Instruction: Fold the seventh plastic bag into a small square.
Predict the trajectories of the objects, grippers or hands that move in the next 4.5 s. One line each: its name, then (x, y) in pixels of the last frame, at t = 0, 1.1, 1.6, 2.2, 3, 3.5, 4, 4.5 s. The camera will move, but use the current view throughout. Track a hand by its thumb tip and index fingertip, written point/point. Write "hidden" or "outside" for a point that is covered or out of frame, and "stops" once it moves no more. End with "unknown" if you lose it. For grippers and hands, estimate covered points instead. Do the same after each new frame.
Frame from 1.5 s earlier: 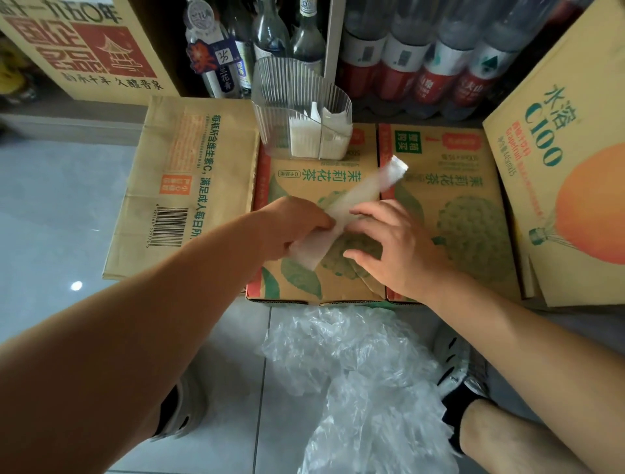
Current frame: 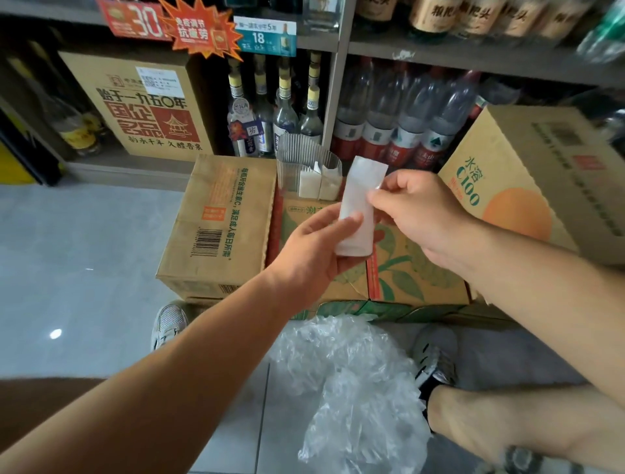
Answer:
translucent white plastic bag: (359, 207) (381, 213) (384, 204) (378, 206) (373, 218) (348, 236) (368, 233) (368, 235)
left hand: (357, 216)/(365, 211) (378, 244)/(351, 212) (377, 256)/(356, 231) (377, 248)/(355, 232) (360, 254)/(369, 257) (344, 232)/(366, 236) (355, 247)/(375, 228) (359, 229)/(374, 240)
right hand: (370, 195)/(370, 204) (378, 185)/(383, 180) (385, 175)/(391, 170) (377, 175)/(384, 170) (374, 183)/(381, 178) (351, 235)/(353, 229) (363, 219)/(368, 216) (358, 219)/(364, 213)

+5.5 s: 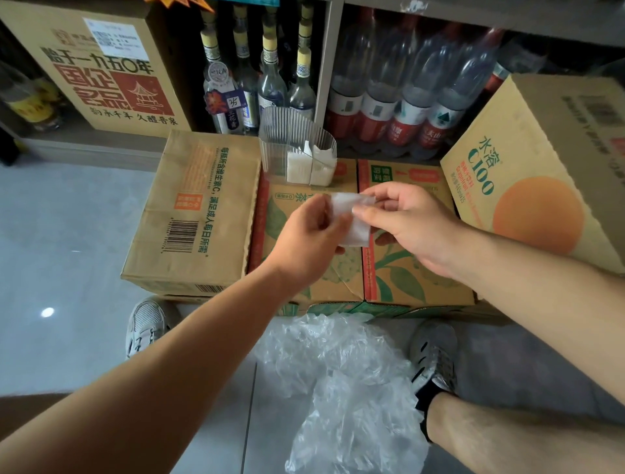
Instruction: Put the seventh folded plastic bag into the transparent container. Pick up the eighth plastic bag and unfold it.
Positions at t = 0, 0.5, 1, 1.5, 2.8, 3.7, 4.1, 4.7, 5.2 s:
translucent white plastic bag: (351, 219) (333, 154) (321, 141) (324, 150) (326, 157) (325, 146) stops
translucent white plastic bag: (291, 355) (291, 355) (291, 355) (291, 355) (291, 355) (291, 355) (291, 355) (289, 347) (275, 252)
left hand: (345, 215)/(346, 215) (308, 181)/(290, 171) (300, 166)/(259, 130) (290, 158)/(277, 140) (290, 160)/(278, 143) (284, 314)/(281, 318) (273, 356)/(260, 337) (288, 338)/(280, 336) (238, 219)/(236, 222)
right hand: (352, 211)/(354, 203) (342, 156)/(344, 157) (324, 134)/(326, 139) (316, 183)/(321, 148) (317, 185)/(317, 152) (312, 341)/(317, 333) (327, 360)/(325, 331) (296, 348)/(301, 317) (324, 253)/(327, 246)

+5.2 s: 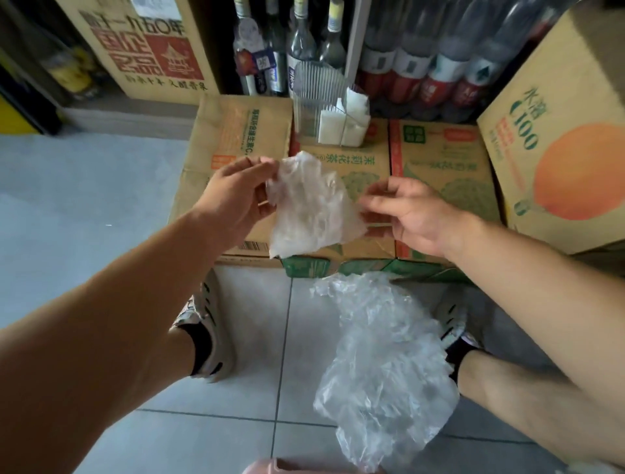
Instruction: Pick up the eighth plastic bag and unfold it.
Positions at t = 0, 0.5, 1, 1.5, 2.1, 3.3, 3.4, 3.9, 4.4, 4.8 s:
translucent white plastic bag: (311, 205) (328, 186) (366, 178) (378, 209) (373, 199) (361, 206) (352, 204) (357, 199) (343, 198) (338, 200)
left hand: (277, 169)/(277, 171) (290, 164)/(288, 164) (304, 168)/(303, 169) (372, 158)/(359, 151) (346, 159)/(346, 171) (357, 159)/(354, 173) (335, 155)/(339, 165) (325, 149)/(326, 164) (308, 137)/(311, 162) (304, 139)/(313, 159)
right hand: (361, 202)/(364, 196) (368, 189)/(366, 187) (417, 149)/(416, 150) (387, 146)/(383, 144) (381, 162)/(378, 154) (379, 155)/(379, 155) (390, 140)/(391, 159) (387, 153)/(385, 162) (413, 159)/(411, 152) (407, 184)/(407, 179)

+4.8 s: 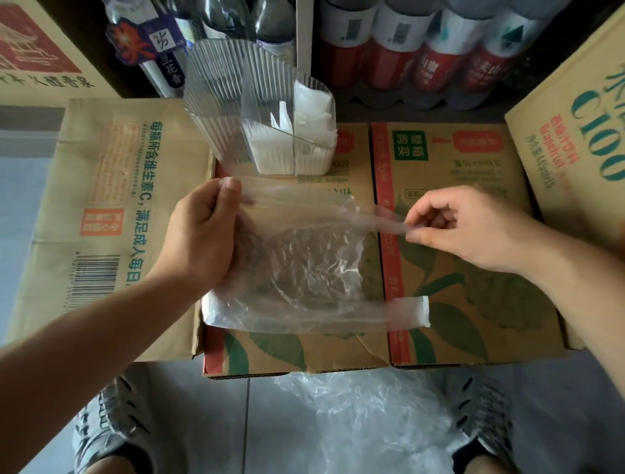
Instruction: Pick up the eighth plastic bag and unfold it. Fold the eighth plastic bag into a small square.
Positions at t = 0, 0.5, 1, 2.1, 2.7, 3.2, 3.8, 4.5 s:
translucent white plastic bag: (301, 257) (298, 261) (304, 269) (303, 270) (310, 262) (307, 259) (315, 244) (313, 246)
left hand: (228, 178)/(248, 209) (220, 174)/(237, 206) (225, 175)/(230, 218) (228, 175)/(233, 217) (251, 187)/(253, 211) (261, 221)/(227, 184) (282, 307)/(273, 230) (278, 344)/(280, 220)
right hand: (404, 238)/(403, 230) (396, 255)/(406, 252) (429, 221)/(409, 235) (408, 253)/(408, 258) (425, 223)/(427, 217) (390, 221)/(403, 229) (444, 271)/(454, 270) (356, 327)/(354, 301)

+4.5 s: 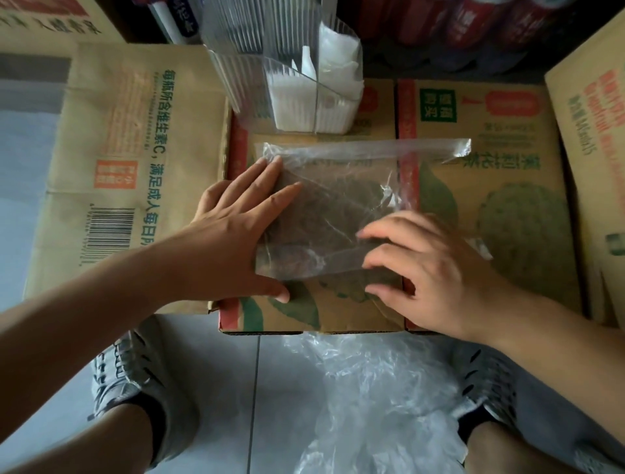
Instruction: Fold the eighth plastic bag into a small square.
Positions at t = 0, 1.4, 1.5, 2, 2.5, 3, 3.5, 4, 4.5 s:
translucent white plastic bag: (332, 207) (331, 189) (333, 183) (331, 175) (330, 184) (343, 215) (334, 220) (343, 224) (337, 221)
left hand: (294, 302)/(299, 179) (295, 207)/(284, 174) (291, 185)/(274, 186) (280, 150)/(265, 152) (280, 151)/(256, 148) (315, 241)/(312, 181) (327, 271)/(310, 193) (309, 263)/(299, 216) (316, 264)/(306, 223)
right hand: (372, 291)/(371, 265) (380, 198)/(381, 206) (379, 179)/(383, 188) (366, 146)/(375, 149) (370, 159)/(376, 153) (376, 193)/(381, 192) (340, 261)/(349, 199) (367, 255)/(386, 190) (361, 241)/(367, 238)

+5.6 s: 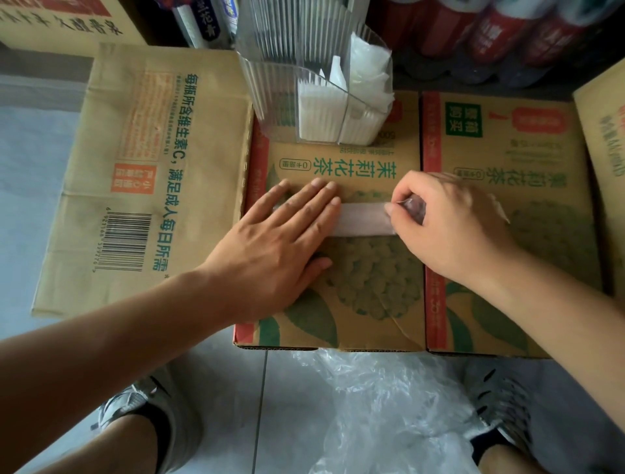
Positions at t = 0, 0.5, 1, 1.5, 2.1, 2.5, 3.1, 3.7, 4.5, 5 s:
translucent white plastic bag: (361, 220) (362, 219) (350, 218) (372, 219) (368, 227) (379, 219) (402, 200) (396, 213) (389, 213) (388, 217)
left hand: (326, 249)/(328, 195) (330, 270)/(324, 200) (331, 272)/(324, 201) (339, 245)/(330, 207) (357, 220)/(333, 210) (365, 216)/(345, 229) (350, 261)/(375, 207) (370, 251)/(381, 204) (374, 247)/(379, 235) (365, 259)/(375, 208)
right hand: (394, 203)/(403, 209) (403, 203)/(404, 209) (359, 265)/(367, 204) (395, 251)/(409, 196) (384, 257)/(386, 228) (382, 251)/(387, 222) (397, 232)/(386, 221) (391, 219)/(381, 215) (400, 169)/(405, 168) (400, 171)/(396, 162)

